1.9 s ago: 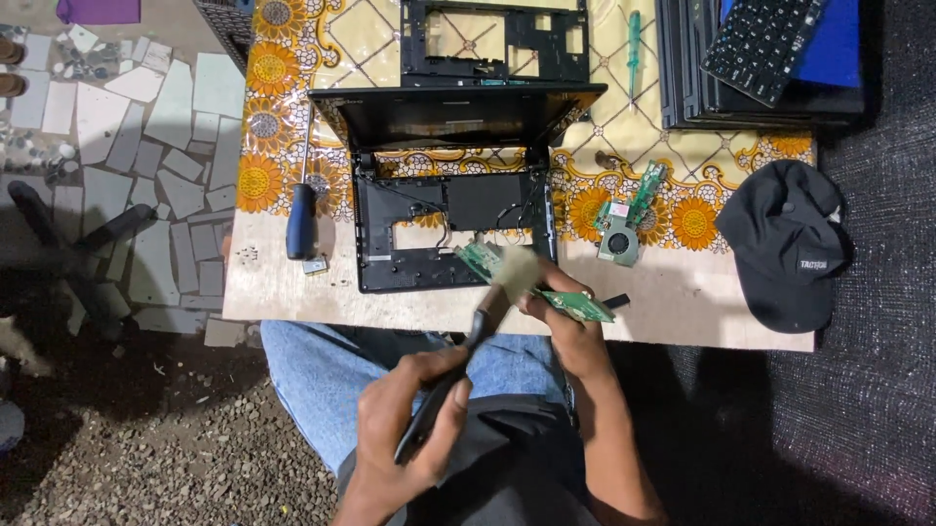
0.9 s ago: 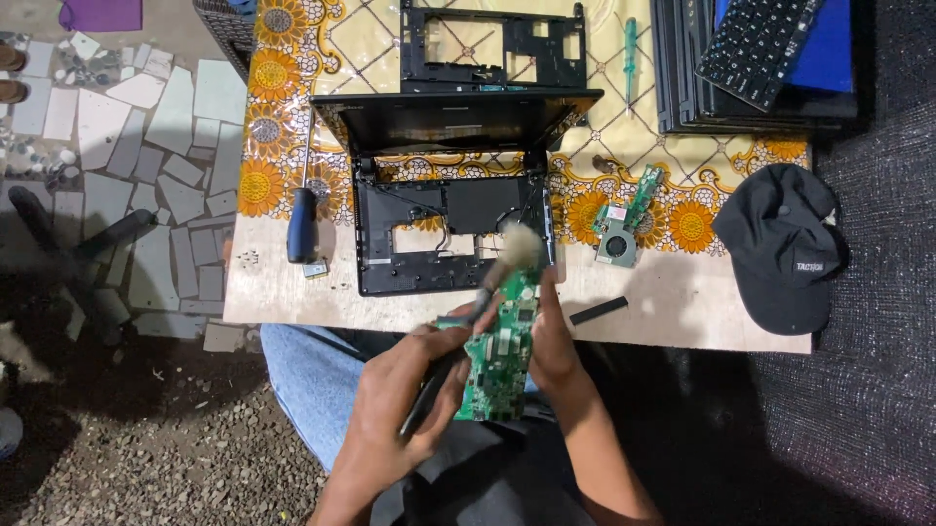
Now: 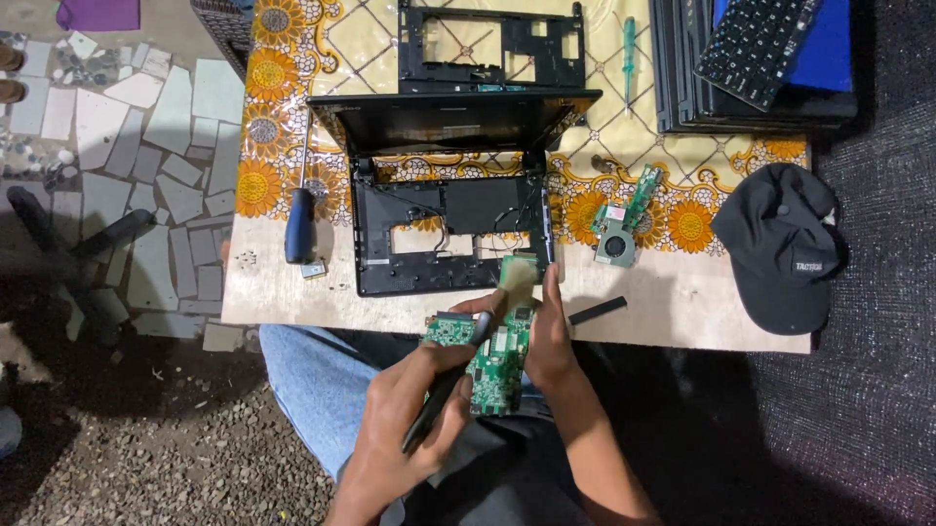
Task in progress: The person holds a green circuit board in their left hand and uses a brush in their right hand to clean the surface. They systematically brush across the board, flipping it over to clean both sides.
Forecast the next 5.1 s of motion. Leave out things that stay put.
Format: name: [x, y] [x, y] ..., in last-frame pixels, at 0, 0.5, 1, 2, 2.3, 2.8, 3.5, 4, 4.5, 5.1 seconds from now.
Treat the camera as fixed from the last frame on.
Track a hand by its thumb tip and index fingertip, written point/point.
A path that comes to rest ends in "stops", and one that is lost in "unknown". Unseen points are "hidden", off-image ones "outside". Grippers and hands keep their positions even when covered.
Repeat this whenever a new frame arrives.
green laptop motherboard: [491, 351] [493, 347] [496, 324] [508, 323] [515, 308] [508, 287] [543, 271] [570, 258] [567, 258] [552, 270]
paintbrush with black handle: [471, 348] [467, 343] [464, 366] [515, 348] [479, 413] [478, 385] [449, 384] [439, 370] [444, 382] [453, 377]
left hand: [469, 383]/[477, 366] [464, 375]/[473, 353] [463, 378]/[469, 379] [508, 390]/[516, 366] [482, 430]/[480, 428] [480, 405]/[485, 400] [458, 396]/[462, 391] [446, 399]/[451, 385] [444, 396]/[452, 394] [445, 392]/[455, 386]
right hand: [558, 268]/[475, 322] [567, 267]/[475, 302] [574, 248]/[490, 315] [591, 250]/[516, 303] [579, 241]/[582, 234] [597, 228]/[567, 223] [638, 241]/[614, 229] [680, 242]/[647, 217] [686, 246]/[639, 231] [679, 249]/[618, 226]

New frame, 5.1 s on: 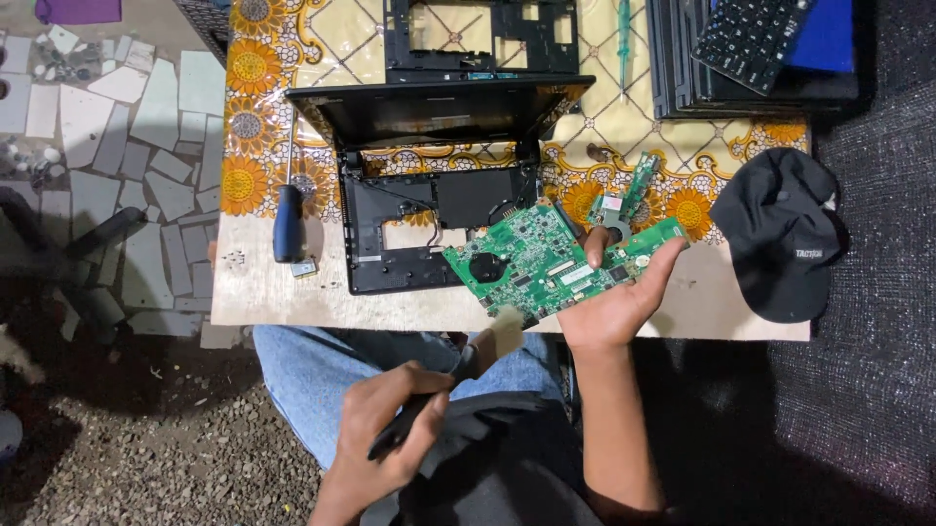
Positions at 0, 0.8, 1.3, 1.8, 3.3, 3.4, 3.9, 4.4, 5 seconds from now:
green laptop motherboard: [547, 266] [547, 280] [512, 320] [517, 300] [525, 274] [522, 272] [516, 273] [507, 282] [505, 282]
paintbrush with black handle: [448, 380] [386, 355] [419, 367] [432, 363] [474, 367] [501, 363] [501, 361] [489, 369] [479, 378]
left hand: [439, 395]/[449, 388] [375, 379]/[379, 367] [417, 392]/[419, 385] [427, 386]/[430, 375] [490, 394]/[494, 378] [504, 401]/[506, 378] [505, 391]/[509, 370] [482, 399]/[495, 385] [474, 404]/[487, 396]
right hand: [678, 243]/[615, 220] [673, 241]/[601, 258] [600, 248]/[535, 299] [623, 244]/[555, 284] [623, 242]/[562, 257] [624, 240]/[558, 259] [623, 244]/[579, 245] [609, 244]/[547, 264] [610, 249]/[542, 267]

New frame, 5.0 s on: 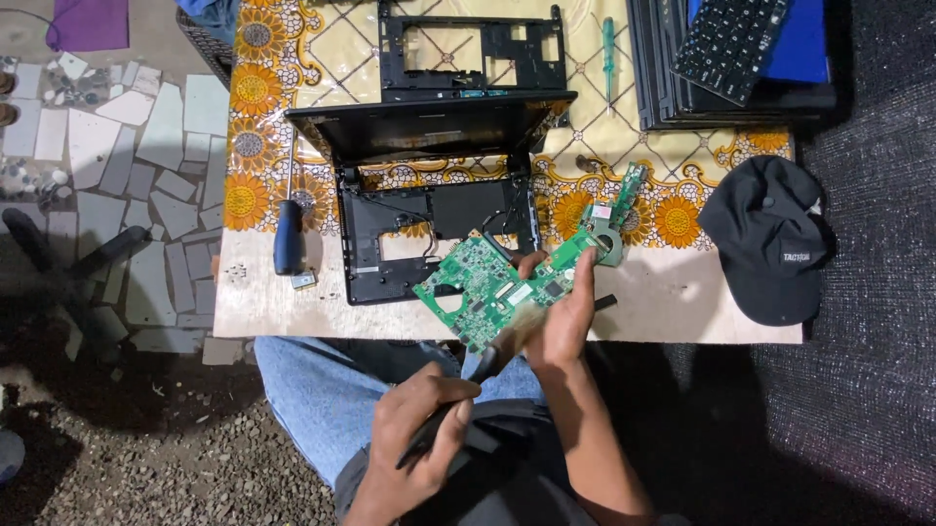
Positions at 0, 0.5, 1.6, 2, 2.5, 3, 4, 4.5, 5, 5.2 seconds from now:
green laptop motherboard: [497, 289] [517, 278] [499, 291] [474, 318] [466, 326] [475, 316] [451, 342] [469, 331] [473, 324] [465, 334]
paintbrush with black handle: [471, 380] [423, 383] [452, 373] [484, 356] [477, 350] [454, 383] [463, 366] [441, 385] [426, 398] [441, 378]
left hand: [466, 405]/[479, 398] [419, 394]/[432, 395] [458, 388]/[463, 393] [474, 394]/[492, 381] [470, 393]/[487, 377] [457, 403]/[462, 411] [464, 395]/[467, 398] [435, 404]/[443, 407] [423, 406]/[422, 419] [433, 402]/[441, 401]
right hand: [598, 255]/[533, 274] [619, 243]/[582, 228] [595, 250]/[531, 263] [585, 263]/[507, 298] [572, 272]/[495, 313] [529, 304]/[551, 275] [550, 277]/[479, 328] [564, 281]/[524, 291] [575, 267]/[526, 273] [557, 273]/[488, 306]

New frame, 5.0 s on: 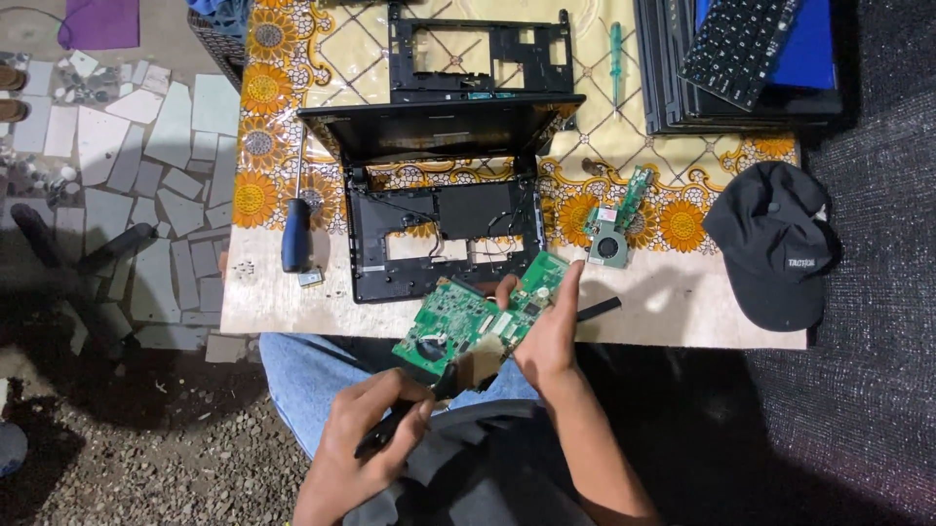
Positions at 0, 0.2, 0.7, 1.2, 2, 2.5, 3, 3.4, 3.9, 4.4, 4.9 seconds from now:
green laptop motherboard: [477, 323] [469, 333] [469, 338] [477, 329] [474, 339] [475, 342] [470, 341] [513, 303] [517, 298] [509, 304] [525, 299]
paintbrush with black handle: [430, 394] [446, 374] [458, 386] [460, 377] [461, 379] [462, 373] [467, 372] [415, 384] [437, 359] [427, 365] [423, 363]
left hand: [427, 401]/[426, 415] [438, 397]/[445, 397] [452, 414]/[455, 419] [451, 407]/[458, 406] [453, 400]/[451, 409] [450, 398]/[460, 392] [460, 399]/[468, 392] [416, 403]/[419, 401] [430, 396]/[432, 382] [417, 399]/[422, 388] [408, 395]/[417, 383]
right hand: [579, 267]/[529, 273] [561, 273]/[492, 305] [578, 278]/[492, 318] [586, 265]/[508, 304] [581, 272]/[495, 319] [574, 275]/[492, 316] [564, 272]/[489, 321] [623, 255]/[560, 268] [639, 255]/[555, 292] [630, 257]/[551, 284] [650, 256]/[580, 278]

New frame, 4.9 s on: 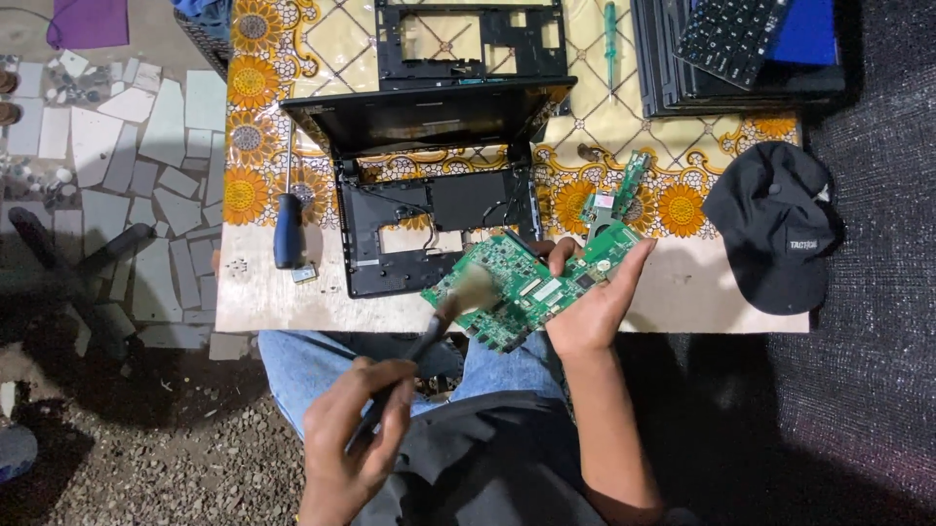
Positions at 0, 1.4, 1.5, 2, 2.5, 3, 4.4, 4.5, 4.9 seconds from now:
green laptop motherboard: [521, 289] [527, 311] [524, 312] [577, 303] [564, 315] [566, 318] [572, 326] [573, 326] [589, 311]
paintbrush with black handle: [417, 357] [442, 322] [437, 323] [434, 361] [429, 369] [421, 390] [452, 408] [463, 381] [416, 374]
left hand: [402, 389]/[412, 377] [455, 371]/[458, 364] [452, 376]/[459, 371] [450, 403]/[456, 390] [426, 402]/[437, 386] [423, 405]/[434, 381] [437, 400]/[454, 416] [439, 403]/[462, 398] [376, 390]/[407, 382]
right hand: [648, 242]/[577, 266] [555, 243]/[545, 231] [548, 254]/[537, 227] [567, 223]/[526, 229] [556, 230]/[538, 233] [559, 231]/[537, 228] [556, 239]/[520, 226] [558, 237]/[521, 224] [624, 227]/[572, 191]

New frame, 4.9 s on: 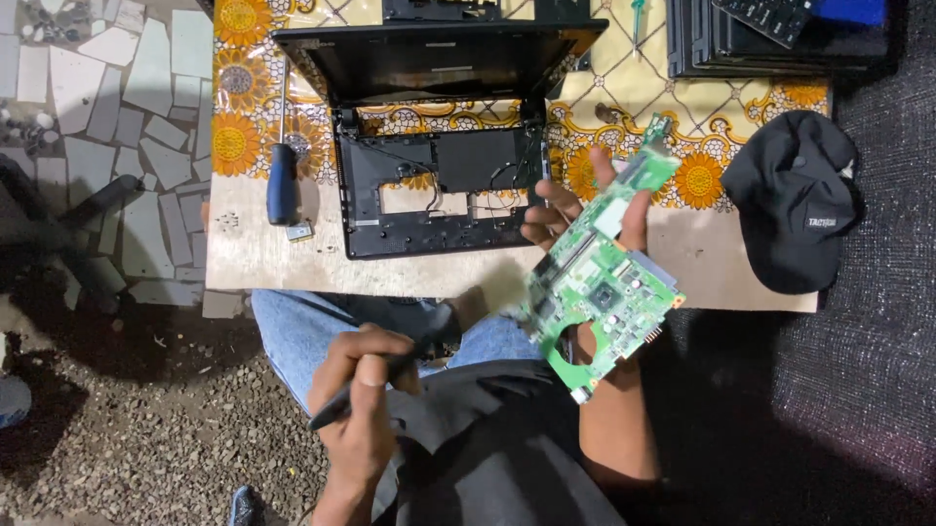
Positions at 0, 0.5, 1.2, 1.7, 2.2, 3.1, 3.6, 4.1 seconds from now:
green laptop motherboard: [600, 283] [594, 274] [580, 276] [575, 281] [576, 273] [616, 269] stops
paintbrush with black handle: [418, 345] [427, 329] [461, 329] [474, 321] [479, 355] [435, 364] [445, 345] [427, 344]
left hand: [377, 361]/[408, 353] [385, 341]/[414, 332] [460, 368]/[458, 345] [474, 359]/[481, 337] [472, 363]/[479, 365] [387, 360]/[402, 360] [396, 363]/[410, 359] [381, 370]/[395, 362]
right hand: [644, 195]/[589, 155] [617, 219]/[632, 148] [587, 235]/[598, 174] [571, 245]/[577, 185] [579, 235]/[586, 177] [702, 204]/[684, 158] [699, 204]/[680, 156] [685, 196]/[658, 160]

